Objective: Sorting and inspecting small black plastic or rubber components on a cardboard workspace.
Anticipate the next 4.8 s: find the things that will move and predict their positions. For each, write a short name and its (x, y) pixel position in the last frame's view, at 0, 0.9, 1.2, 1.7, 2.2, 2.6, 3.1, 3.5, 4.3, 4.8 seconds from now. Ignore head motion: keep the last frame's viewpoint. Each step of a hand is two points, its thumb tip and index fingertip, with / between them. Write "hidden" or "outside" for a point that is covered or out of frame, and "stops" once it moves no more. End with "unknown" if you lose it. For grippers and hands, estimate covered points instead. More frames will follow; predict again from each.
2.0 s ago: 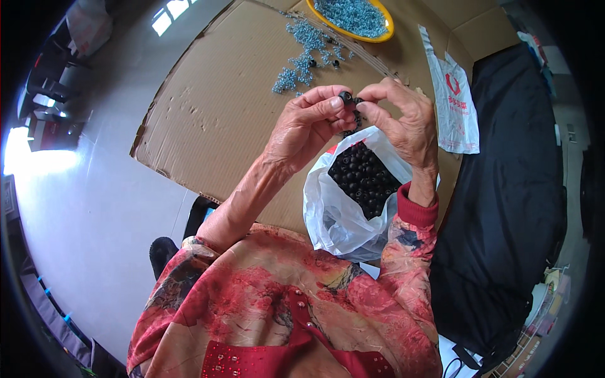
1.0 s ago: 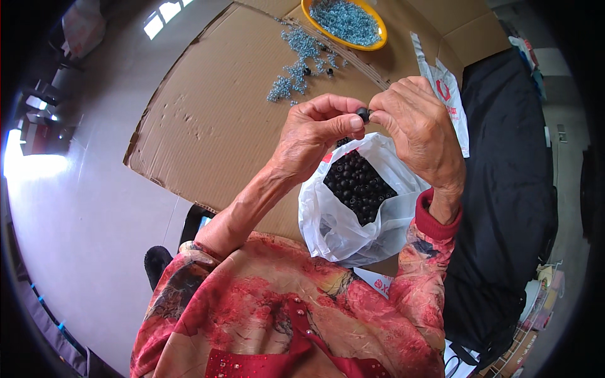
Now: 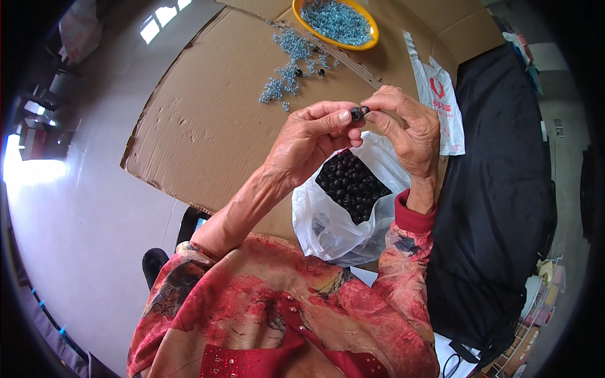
round black plastic shell: (356, 113) (361, 104) (360, 104) (354, 106) (352, 107) (354, 112) (364, 108) (366, 113) (368, 145) hidden
left hand: (343, 110)/(356, 109) (348, 101)/(357, 100) (345, 100)/(355, 98) (342, 104)/(350, 101) (342, 104)/(347, 102) (343, 109)/(351, 106) (355, 105)/(359, 102) (357, 110)/(361, 106) (318, 117)/(324, 114) (287, 117)/(291, 118)
right hand: (371, 113)/(370, 105) (374, 104)/(375, 93) (368, 111)/(374, 96) (360, 115)/(368, 98) (354, 116)/(363, 101) (355, 119)/(365, 105) (367, 116)/(378, 99) (367, 121)/(378, 104) (373, 148)/(382, 137) (349, 95)/(350, 92)

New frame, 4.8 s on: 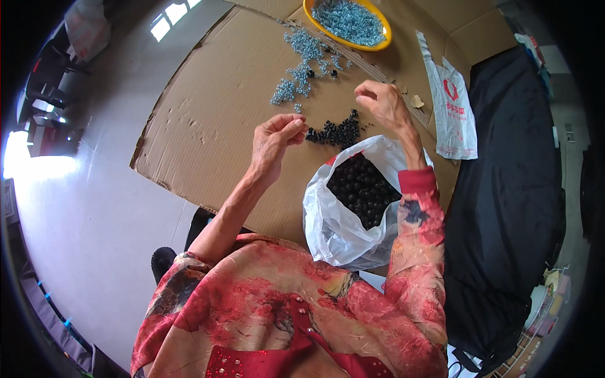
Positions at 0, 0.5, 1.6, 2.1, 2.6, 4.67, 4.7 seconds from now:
round black plastic shell: (334, 73) (333, 71) (331, 98) (326, 103) (330, 101) (299, 123) (295, 120)
left hand: (298, 119)/(302, 120) (302, 129)/(305, 128) (329, 107)/(327, 89) (320, 111)/(324, 96) (317, 101)/(328, 95) (294, 123)/(303, 125) (288, 119)/(297, 122)
right hand: (361, 97)/(361, 93) (335, 77)/(340, 77) (344, 96)/(333, 91) (352, 98)/(348, 85) (333, 108)/(324, 91) (342, 117)/(342, 113) (349, 111)/(348, 108)

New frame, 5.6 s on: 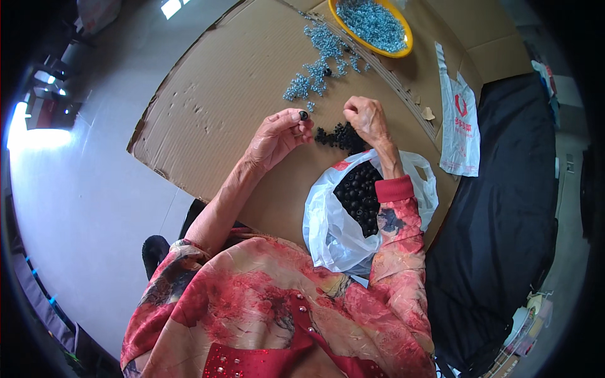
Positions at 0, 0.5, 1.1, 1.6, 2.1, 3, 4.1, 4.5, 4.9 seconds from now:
round black plastic shell: (303, 115) (322, 112) (356, 121) (358, 113) (366, 118) (374, 117) (382, 109) (382, 111) (385, 115)
small black plastic plunger: hidden (357, 105) (370, 126) (376, 114) (380, 119) (383, 116) (389, 104) (387, 108) hidden
left hand: (294, 114)/(302, 118) (311, 110)/(324, 115) (342, 119)/(357, 117) (345, 111)/(362, 113) (353, 116)/(367, 113) (359, 111)/(372, 116) (369, 104)/(379, 106) (368, 105)/(379, 105) (372, 108)/(383, 111)
right hand: (349, 110)/(350, 110) (364, 105)/(358, 95) (376, 127)/(371, 110) (380, 119)/(385, 111) (387, 122)/(392, 115) (388, 120)/(391, 111) (383, 122)/(399, 102) (385, 121)/(398, 103) (388, 123)/(399, 110)

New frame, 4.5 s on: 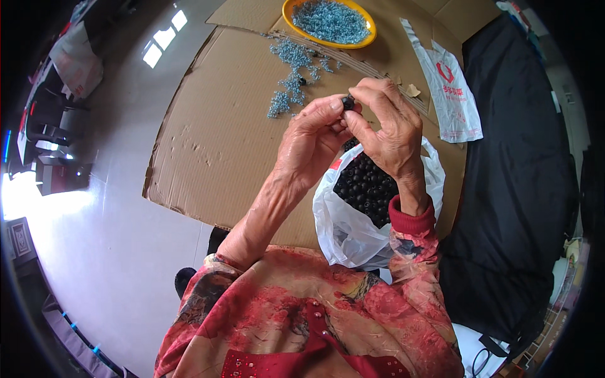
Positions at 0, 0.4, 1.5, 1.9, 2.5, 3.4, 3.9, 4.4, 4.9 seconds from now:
round black plastic shell: (302, 81) (302, 81) (302, 81) (302, 81) (309, 82) (318, 104) (309, 113) (301, 111) (311, 115)
left hand: (333, 102)/(345, 99) (338, 103)/(351, 103) (278, 126)/(284, 125) (300, 138)/(300, 126) (302, 140)/(300, 134) (313, 110)/(311, 92) (306, 110)/(317, 101) (295, 109)/(314, 102) (304, 110)/(321, 108)
right hand: (354, 111)/(356, 90) (358, 112)/(361, 97) (331, 112)/(330, 110) (307, 112)/(305, 110) (310, 83)/(304, 78) (330, 105)/(328, 91) (320, 117)/(321, 95) (316, 114)/(313, 99) (323, 120)/(318, 99)

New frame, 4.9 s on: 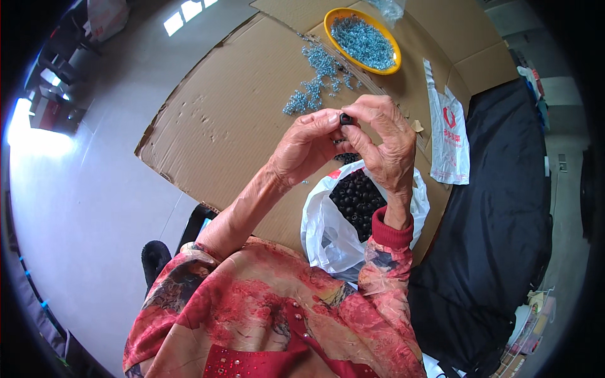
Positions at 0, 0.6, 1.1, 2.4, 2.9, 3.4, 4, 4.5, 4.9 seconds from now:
round black plastic shell: (345, 118) (348, 119) (340, 121) (316, 123) (315, 119) (325, 121) (323, 132) (299, 123) (298, 123)
left hand: (331, 113)/(346, 116) (331, 117)/(345, 119) (329, 117)/(343, 122) (305, 122)/(315, 126) (304, 118)/(315, 122) (315, 119)/(328, 123) (320, 130)/(329, 128) (292, 123)/(302, 124) (289, 122)/(299, 124)
right hand: (347, 127)/(350, 107) (347, 129)/(354, 111) (343, 129)/(344, 111) (381, 114)/(380, 105) (381, 123)/(383, 124) (343, 123)/(342, 116) (329, 131)/(331, 120) (326, 172)/(327, 169) (323, 137)/(320, 136)

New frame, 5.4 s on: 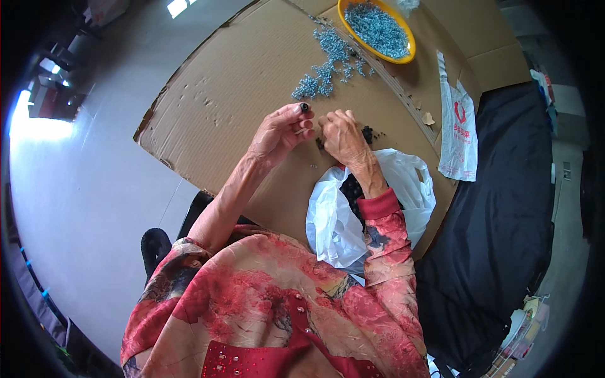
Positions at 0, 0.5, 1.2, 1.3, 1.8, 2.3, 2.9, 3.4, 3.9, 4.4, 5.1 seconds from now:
round black plastic shell: (304, 108) (339, 110) (383, 125) (382, 125) (379, 123) (378, 123) (382, 120) (386, 116) (386, 116) (395, 117) (401, 126)
small black plastic plunger: hidden (376, 116) (401, 127) (398, 128) (394, 128) (391, 123) (392, 121) (396, 115) (395, 113) (402, 115) hidden
left hand: (296, 108)/(305, 109) (329, 108)/(343, 110) (372, 118)/(388, 123) (371, 118)/(386, 124) (366, 117)/(382, 122) (366, 118)/(378, 118) (372, 119)/(381, 118) (374, 113)/(384, 115) (372, 110)/(385, 114) (380, 108)/(391, 116) (385, 117)/(397, 125)
right hand: (328, 128)/(326, 127) (375, 122)/(376, 110) (397, 135)/(404, 125) (396, 135)/(403, 126) (393, 133)/(396, 126) (390, 129)/(399, 122) (389, 126)/(397, 118) (391, 127)/(402, 113) (383, 130)/(402, 111) (391, 126)/(409, 111) (403, 132)/(415, 120)

